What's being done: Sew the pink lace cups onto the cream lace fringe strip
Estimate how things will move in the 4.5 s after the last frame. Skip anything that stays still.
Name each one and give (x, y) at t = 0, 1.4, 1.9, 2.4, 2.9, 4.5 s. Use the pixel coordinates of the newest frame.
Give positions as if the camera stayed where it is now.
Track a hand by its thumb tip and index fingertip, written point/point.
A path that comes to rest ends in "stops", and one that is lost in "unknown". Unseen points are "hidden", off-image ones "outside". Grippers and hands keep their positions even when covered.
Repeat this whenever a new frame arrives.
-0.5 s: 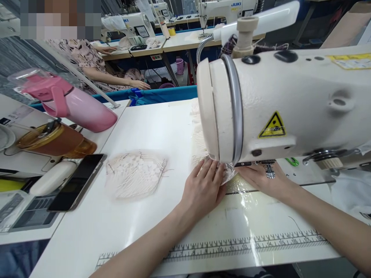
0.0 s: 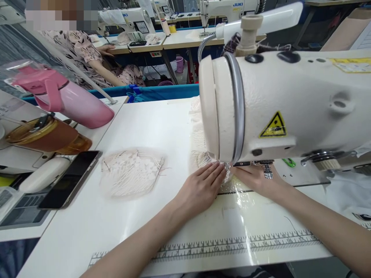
pink lace cup: (219, 171) (212, 164) (212, 165) (213, 164) (209, 161) (208, 158)
pink lace cup: (132, 173) (132, 173) (132, 173) (132, 173) (132, 173) (143, 174)
left hand: (220, 183)/(228, 172) (222, 180)/(222, 168) (228, 183)/(226, 167) (227, 182)/(228, 169) (226, 181)/(222, 166) (164, 170)/(164, 169)

